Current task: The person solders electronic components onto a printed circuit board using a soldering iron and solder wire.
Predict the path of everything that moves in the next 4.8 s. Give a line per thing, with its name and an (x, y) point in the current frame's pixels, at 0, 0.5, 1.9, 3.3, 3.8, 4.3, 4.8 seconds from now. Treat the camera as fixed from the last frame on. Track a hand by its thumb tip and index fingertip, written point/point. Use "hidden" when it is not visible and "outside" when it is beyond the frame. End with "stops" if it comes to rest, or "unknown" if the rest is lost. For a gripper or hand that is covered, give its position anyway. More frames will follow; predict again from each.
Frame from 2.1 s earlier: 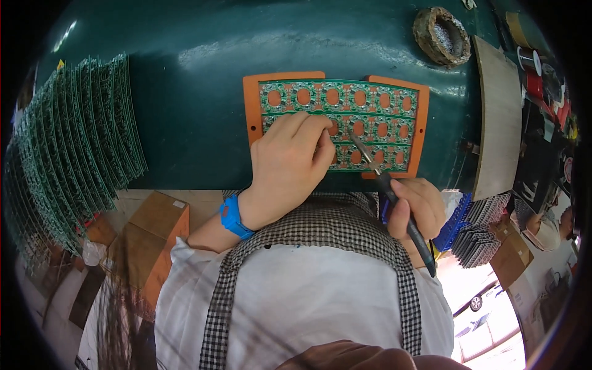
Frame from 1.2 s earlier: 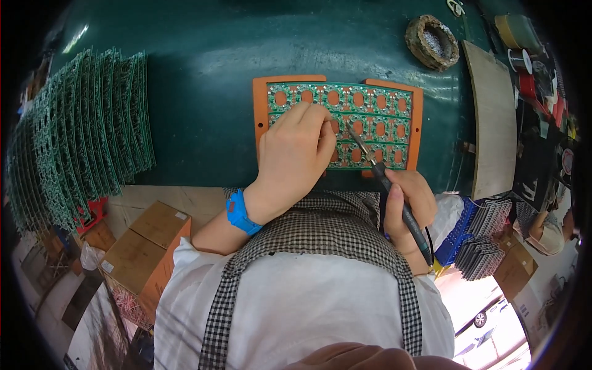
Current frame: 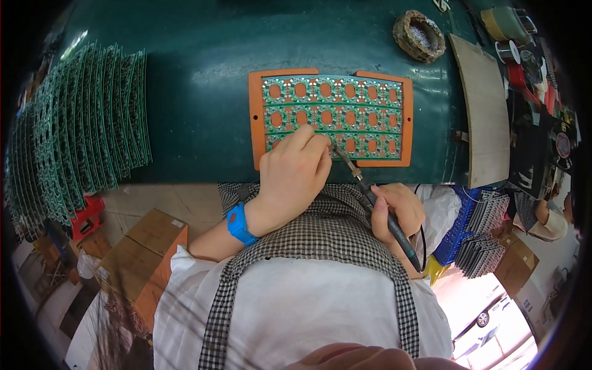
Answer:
soldering iron: (372, 196) (364, 197) (453, 111) (372, 145) (352, 140) (353, 165) (357, 191)
solder wire: (330, 145) (317, 151) (201, 103) (307, 95) (307, 96) (305, 117) (306, 144)
left hand: (323, 150)/(324, 146) (311, 158)/(311, 153) (197, 110)/(197, 106) (301, 108)/(301, 99) (301, 103)/(299, 98) (301, 126)/(298, 123) (300, 151)/(297, 146)
right hand: (377, 196)/(377, 190) (369, 194)/(369, 188) (443, 110)/(456, 100) (378, 143)/(374, 133) (357, 139)/(354, 130) (364, 168)/(359, 158) (366, 196)/(365, 186)

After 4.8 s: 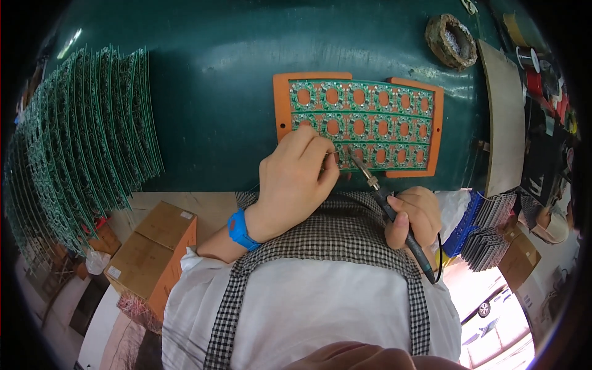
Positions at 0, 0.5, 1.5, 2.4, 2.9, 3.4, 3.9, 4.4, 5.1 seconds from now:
soldering iron: (386, 203) (377, 210) (435, 190) (375, 187) (372, 185) (377, 156) (375, 153) (372, 176) (358, 206)
solder wire: (334, 152) (337, 155) (297, 155) (318, 133) (322, 137) (318, 103) (306, 98) (308, 126) (312, 155)
left hand: (327, 158)/(326, 154) (330, 162)/(330, 159) (294, 159)/(292, 153) (312, 143)/(313, 136) (310, 143)/(312, 138) (312, 115)/(311, 109) (302, 111)/(301, 104) (304, 133)/(299, 128) (307, 162)/(304, 159)
right hand: (394, 208)/(394, 199) (385, 214)/(384, 204) (449, 196)/(441, 177) (382, 192)/(381, 178) (382, 191)/(379, 180) (384, 159)/(382, 147) (385, 157)/(381, 143) (381, 178)/(378, 166) (367, 212)/(364, 203)

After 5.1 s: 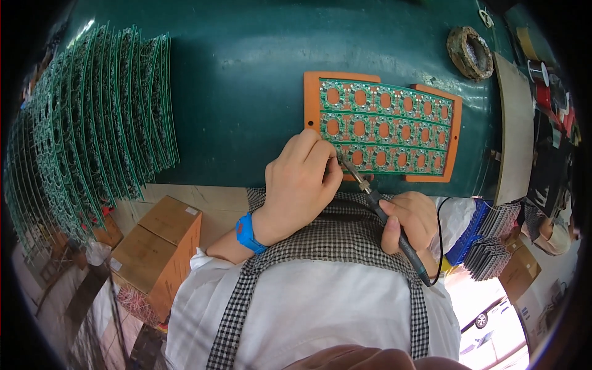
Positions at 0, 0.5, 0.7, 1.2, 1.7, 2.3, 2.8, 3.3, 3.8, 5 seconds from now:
soldering iron: (379, 207) (366, 213) (367, 210) (374, 189) (388, 183) (387, 161) (483, 147) (461, 131) (475, 8) (460, 173)
solder wire: (336, 154) (319, 162) (327, 161) (317, 134) (317, 123) (319, 103) (319, 129) hidden hidden hidden
green circuit board panel: (388, 129) (388, 129) (388, 129) (388, 129) (388, 129) (388, 129) (388, 133) (415, 154) (46, 173) (54, 152)
left hand: (330, 161)/(328, 157) (311, 168)/(311, 163) (315, 166)/(318, 160) (313, 145)/(309, 139) (313, 135)/(312, 129) (317, 114)/(313, 107) (323, 135)/(313, 135) (361, 166)/(336, 144) (64, 210)/(62, 209) (278, 162)/(274, 135)
right hand: (387, 214)/(386, 204) (374, 218)/(373, 209) (376, 215)/(374, 206) (383, 192)/(381, 180) (396, 187)/(394, 174) (399, 159)/(396, 146) (467, 129)/(483, 118) (448, 120)/(453, 109) outside (450, 190)/(448, 190)

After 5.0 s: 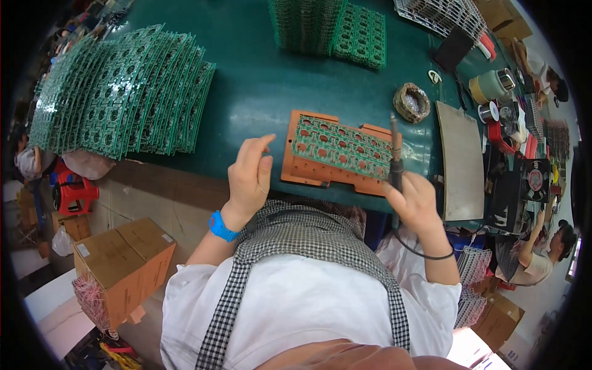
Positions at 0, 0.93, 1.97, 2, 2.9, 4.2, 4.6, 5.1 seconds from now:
soldering iron: (396, 174) (478, 205) (413, 179) (415, 180) (464, 256) (426, 189) (421, 192) (415, 183)
flat grey rectangular board: (462, 161) (462, 161) (336, 160) (337, 161) (456, 187) (462, 157) stops
left hand: (266, 150)/(268, 135) (289, 158)/(290, 140) (268, 145)/(263, 130) (269, 145)/(263, 130) (260, 148)/(261, 157) outside (369, 157)/(372, 152) (375, 154)/(378, 147)
right hand: (392, 191)/(386, 185) (452, 187)/(464, 192) (403, 175)/(409, 173) (402, 177)/(408, 174) (464, 240)/(472, 246) (429, 203)/(427, 174) (422, 188)/(423, 184) (419, 179)/(418, 179)

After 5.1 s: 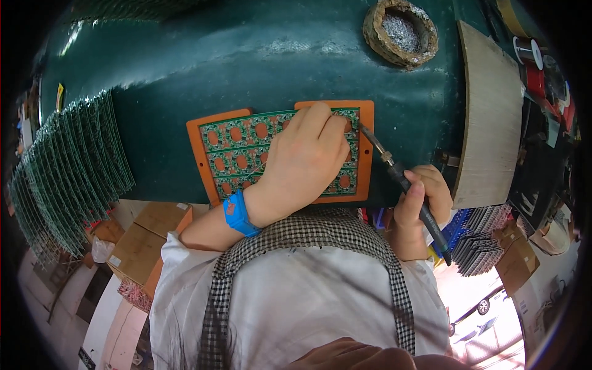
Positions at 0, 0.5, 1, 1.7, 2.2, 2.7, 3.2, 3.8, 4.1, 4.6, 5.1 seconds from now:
soldering iron: (404, 183) (397, 179) (395, 184) (409, 180) (400, 182) (398, 205) (389, 204) (447, 177) (435, 182) (393, 205) (394, 215)
solder wire: (350, 127) (349, 125) (351, 126) (341, 135) (349, 123) (346, 150) (346, 151) (330, 166) (330, 160) (347, 150) (338, 165)
left hand: (338, 137)/(340, 126) (337, 141)/(340, 126) (335, 139)/(344, 126) (330, 151)/(334, 142) (336, 135)/(339, 125) (332, 161)/(338, 153) (332, 159)/(338, 152) (324, 175)/(322, 171) (320, 167)/(324, 160) (336, 161)/(339, 154) (329, 175)/(332, 170)
right hand: (411, 177)/(410, 176) (402, 174)/(404, 174) (402, 179)/(403, 180) (405, 178)/(411, 167) (400, 172)/(402, 168) (405, 202)/(405, 201) (396, 198)/(396, 201) (442, 166)/(452, 157) (428, 177)/(439, 167) (397, 200)/(398, 194) (393, 211)/(397, 204)

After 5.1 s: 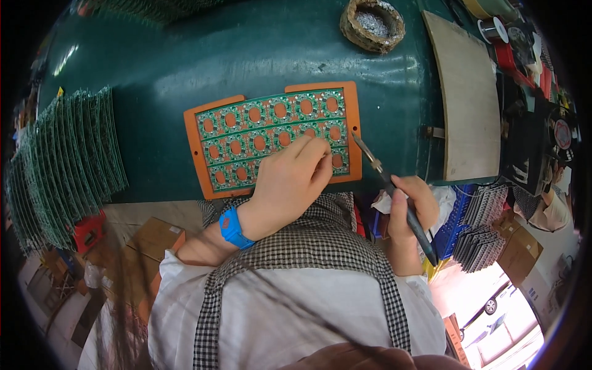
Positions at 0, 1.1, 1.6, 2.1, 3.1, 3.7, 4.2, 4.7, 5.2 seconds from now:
soldering iron: (392, 191) (377, 209) (380, 210) (377, 186) (383, 159) (385, 155) (413, 141) (374, 157) (372, 164)
solder wire: (330, 148) (326, 167) (328, 166) (324, 139) (309, 105) (309, 110) (312, 110) (300, 120) (304, 127)
left hand: (323, 159)/(325, 152) (315, 173)/(318, 169) (316, 175)/(320, 168) (313, 150)/(316, 143) (304, 121)/(304, 113) (302, 126)/(304, 114) (305, 131)/(306, 116) (293, 132)/(291, 125) (295, 140)/(296, 130)
right hand: (391, 187)/(393, 179) (385, 206)/(385, 204) (387, 206)/(386, 203) (384, 182)/(383, 180) (386, 155)/(386, 152) (394, 149)/(392, 148) (413, 144)/(415, 140) (381, 154)/(378, 145) (377, 167)/(376, 155)

